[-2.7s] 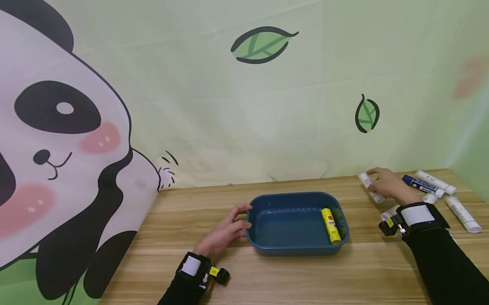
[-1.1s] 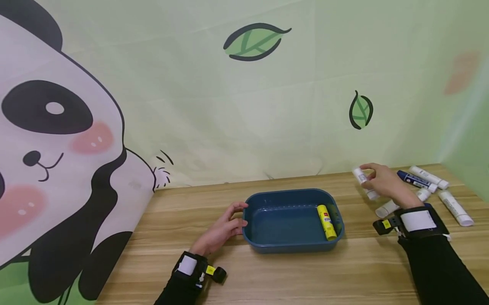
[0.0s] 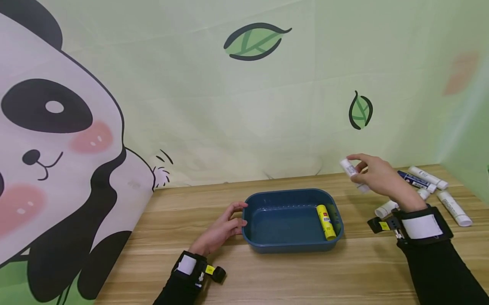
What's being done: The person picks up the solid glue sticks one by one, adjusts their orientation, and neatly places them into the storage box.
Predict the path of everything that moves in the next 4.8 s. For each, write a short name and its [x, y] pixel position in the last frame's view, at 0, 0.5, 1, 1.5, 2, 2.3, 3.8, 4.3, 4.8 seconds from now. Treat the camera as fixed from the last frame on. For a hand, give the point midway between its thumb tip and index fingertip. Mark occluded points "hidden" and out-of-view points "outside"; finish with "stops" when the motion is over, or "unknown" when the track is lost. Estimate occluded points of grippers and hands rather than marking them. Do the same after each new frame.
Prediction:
white glue stick: [354, 175] [343, 177] [336, 181] [327, 186] [322, 192] [322, 193] hidden hidden [318, 222]
right hand: [338, 167] [328, 169] [321, 172] [313, 177] [308, 183] [307, 184] [306, 202] [304, 206] [304, 211]

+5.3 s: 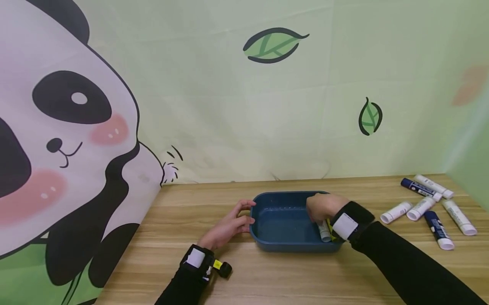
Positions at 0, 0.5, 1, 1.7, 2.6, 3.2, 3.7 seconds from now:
right hand: [308, 217] [308, 218] [309, 218] [307, 213] [315, 180] [321, 178] [327, 179]

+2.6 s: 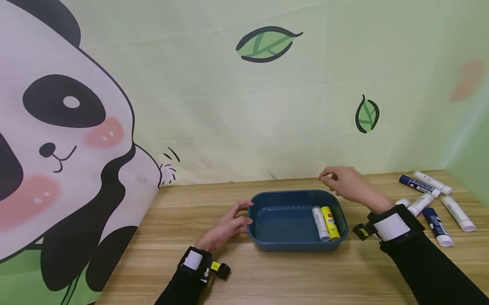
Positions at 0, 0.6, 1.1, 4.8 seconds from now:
white glue stick: [401, 204] [401, 204] [401, 204] [389, 207]
right hand: [312, 179] [318, 177] [324, 177] [371, 199]

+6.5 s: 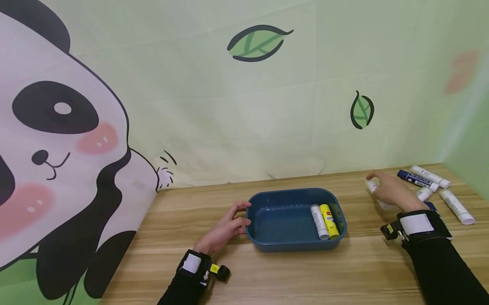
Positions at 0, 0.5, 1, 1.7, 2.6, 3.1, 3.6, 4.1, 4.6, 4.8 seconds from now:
white glue stick: [377, 194] [371, 186] [368, 184] [348, 186] [331, 192] [326, 198] [321, 202] [317, 208] [316, 211] [317, 212]
right hand: [358, 183] [351, 176] [346, 173] [327, 176] [313, 184] [306, 189] [302, 193] [298, 198] [298, 201] [298, 202]

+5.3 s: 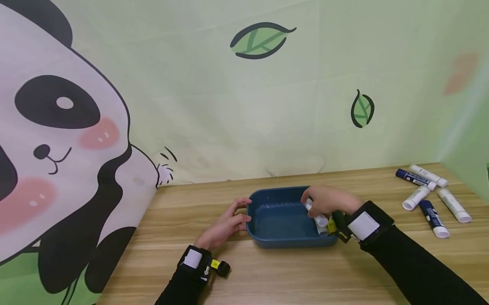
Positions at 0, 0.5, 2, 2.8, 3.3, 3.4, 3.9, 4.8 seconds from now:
white glue stick: [316, 213] [316, 218] [310, 224] [309, 224] stops
right hand: [297, 204] [295, 207] [298, 214] [295, 215] [294, 215] [294, 215] [294, 215] [294, 192]

